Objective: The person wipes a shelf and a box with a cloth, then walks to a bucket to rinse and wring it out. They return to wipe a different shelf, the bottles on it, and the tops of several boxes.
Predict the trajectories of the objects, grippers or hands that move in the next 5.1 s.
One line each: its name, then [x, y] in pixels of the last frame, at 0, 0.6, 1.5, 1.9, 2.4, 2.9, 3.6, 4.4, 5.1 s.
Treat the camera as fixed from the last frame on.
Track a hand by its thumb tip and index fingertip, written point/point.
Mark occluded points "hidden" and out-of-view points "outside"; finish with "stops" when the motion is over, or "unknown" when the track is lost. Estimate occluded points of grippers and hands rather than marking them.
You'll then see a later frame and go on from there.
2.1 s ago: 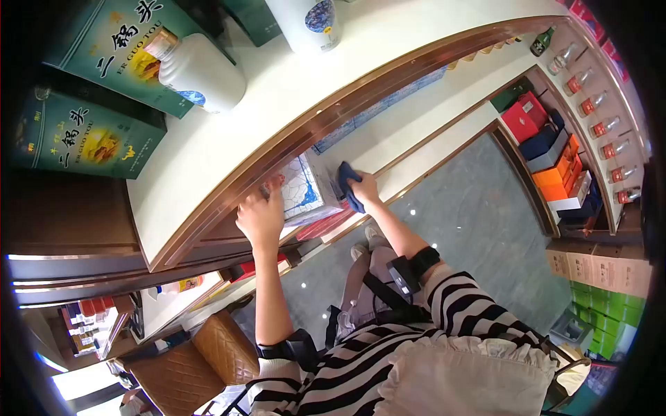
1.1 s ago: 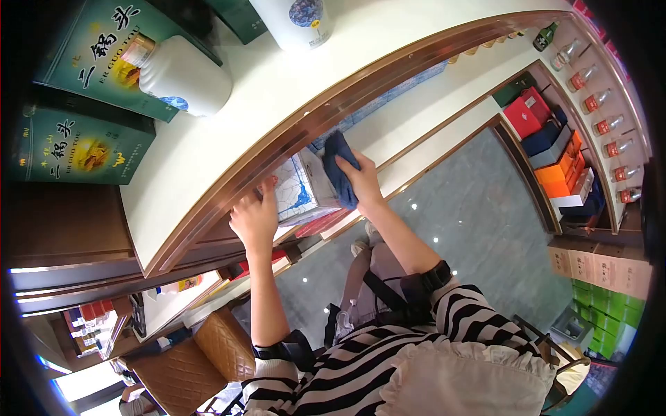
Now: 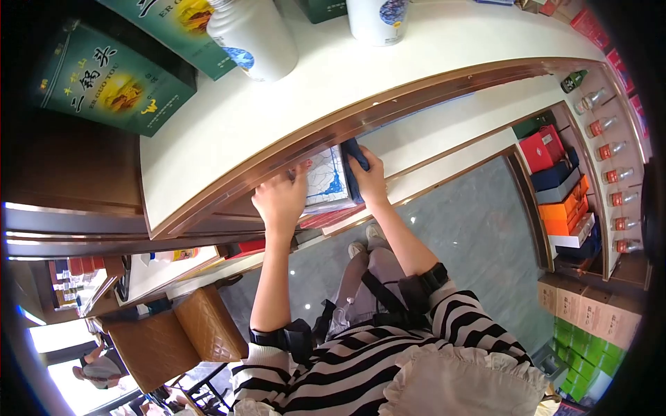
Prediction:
dark blue cloth: [353, 170] [359, 162] [352, 168] [362, 194] [352, 165] [368, 177] [362, 182] [363, 173] [360, 191]
right hand: [350, 159]/[349, 151] [360, 141]/[357, 131] [347, 152]/[346, 141] [362, 187]/[360, 182] [350, 160]/[349, 151] [368, 168]/[366, 164] [362, 177]/[361, 172] [364, 166]/[364, 161] [361, 182]/[361, 177]

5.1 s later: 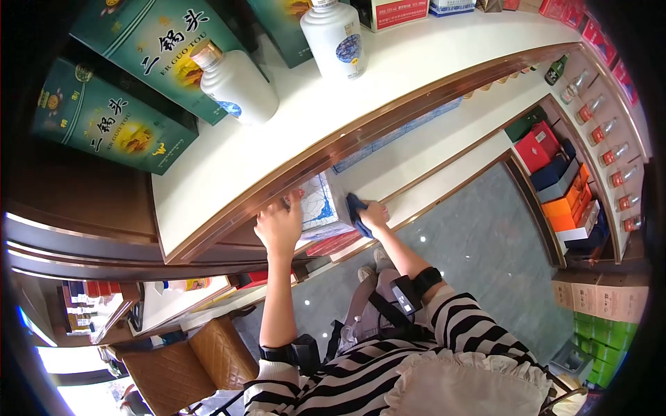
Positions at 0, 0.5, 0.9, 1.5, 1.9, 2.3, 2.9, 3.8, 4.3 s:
dark blue cloth: [357, 214] [348, 202] [361, 192] [357, 220] [342, 189] [359, 222] [352, 186] [356, 182] [362, 216]
blue and white patterned box: [322, 206] [322, 207] [323, 206] [325, 205] [319, 207] [323, 206] [311, 211] [307, 215] [301, 222]
left hand: [296, 189]/[277, 192] [294, 192]/[281, 194] [294, 192]/[281, 193] [297, 189]/[279, 186] [298, 189]/[277, 185] [296, 190]/[281, 191] [272, 193]/[262, 189] [350, 234]/[299, 230] [307, 255]/[271, 220]
right hand: [357, 205]/[357, 201] [349, 198]/[347, 189] [360, 184]/[358, 179] [358, 218]/[355, 212] [339, 181]/[337, 174] [359, 220]/[356, 215] [348, 161]/[333, 162] [354, 157]/[342, 162] [364, 200]/[349, 202]

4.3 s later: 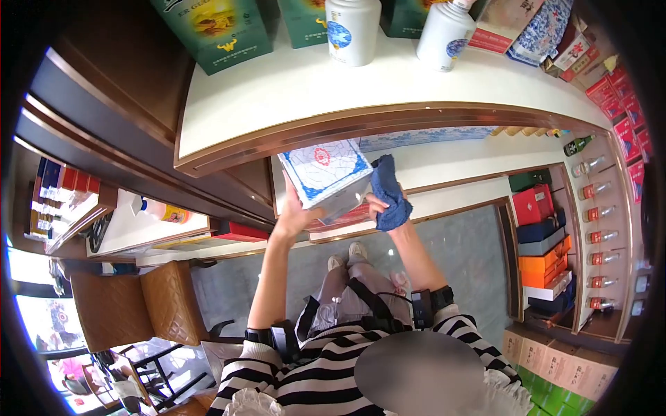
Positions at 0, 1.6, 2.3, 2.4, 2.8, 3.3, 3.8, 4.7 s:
dark blue cloth: [389, 193] [365, 208] [364, 192] [371, 184] [360, 167] [372, 176] [351, 190] [356, 192]
blue and white patterned box: [329, 179] [315, 177] [317, 172] [323, 170] [320, 172] [328, 173] [325, 172] [319, 174]
left hand: [324, 213]/[297, 167] [313, 205]/[296, 155] [319, 187]/[296, 152] [317, 187]/[294, 152] [319, 191]/[293, 156] [321, 192]/[296, 154] [320, 192]/[296, 159] [313, 194]/[292, 164]
right hand: [395, 180]/[383, 176] [364, 191]/[352, 188] [342, 198]/[343, 195] [379, 179]/[368, 178] [357, 154]/[357, 144] [373, 170]/[371, 164] [353, 186]/[352, 179] [358, 185]/[357, 182]

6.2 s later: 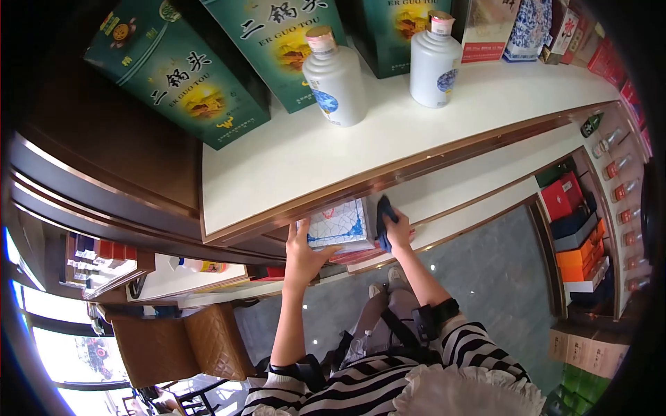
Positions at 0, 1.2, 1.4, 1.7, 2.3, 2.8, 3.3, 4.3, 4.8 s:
dark blue cloth: [385, 220] [372, 231] [380, 227] [364, 214] [358, 209] [372, 221] [362, 219] [422, 202] [430, 196]
left hand: [336, 246]/[309, 211] [341, 245]/[314, 212] [339, 245]/[312, 206] [340, 245]/[311, 206] [339, 245]/[312, 205] [338, 246]/[312, 204] [337, 246]/[313, 206] [337, 247]/[308, 214] [330, 250]/[278, 221]
right hand: [385, 216]/[384, 210] [379, 225]/[378, 218] [386, 220]/[386, 214] [372, 203]/[372, 190] [372, 191]/[371, 179] [382, 217]/[382, 208] [377, 215]/[377, 205] [425, 197]/[420, 194] [367, 188]/[357, 187]

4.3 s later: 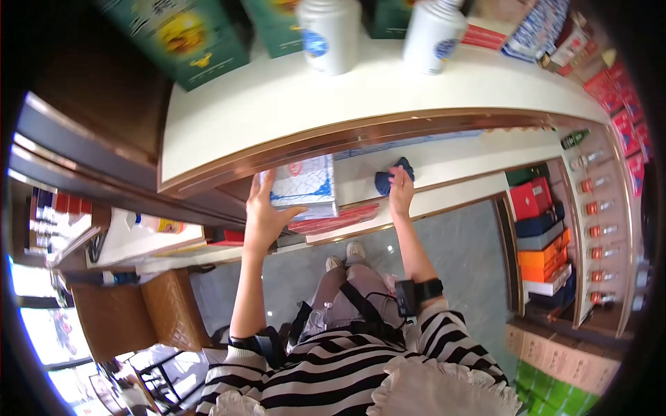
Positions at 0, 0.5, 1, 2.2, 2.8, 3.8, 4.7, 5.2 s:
blue and white patterned box: [303, 188] [303, 186] [308, 180] [279, 180] [263, 185] [262, 183] [273, 174] [275, 172]
left hand: [302, 208]/[274, 170] [294, 211]/[241, 174] [323, 246]/[292, 225] [289, 230]/[292, 228] [286, 227]/[287, 219] [254, 212]/[274, 193] [258, 196]/[277, 178] [259, 181]/[270, 166]
right hand: [397, 169]/[392, 167] [339, 152]/[327, 151] [344, 152]/[324, 151] [315, 194]/[320, 167] [307, 179]/[286, 152] [283, 186]/[271, 165] [291, 164]/[291, 145] [318, 137]/[319, 131]

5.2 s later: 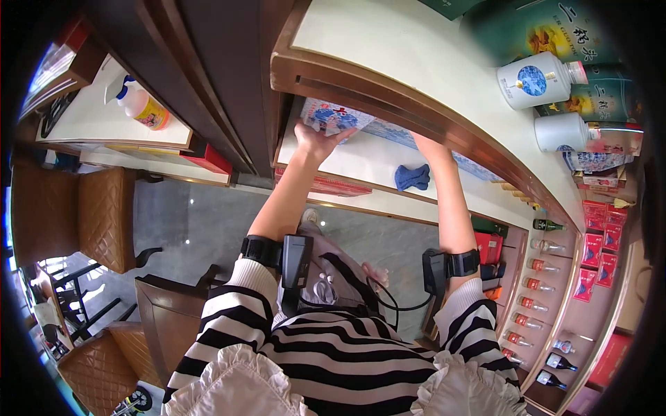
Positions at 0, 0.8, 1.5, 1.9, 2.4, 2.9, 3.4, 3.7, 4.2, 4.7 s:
dark blue cloth: [412, 178] [412, 178] [412, 178] [412, 178] [412, 178] [403, 178] [358, 184] [318, 189] [345, 173] [352, 177]
left hand: [306, 116]/[324, 106] [309, 89]/[332, 89] unknown

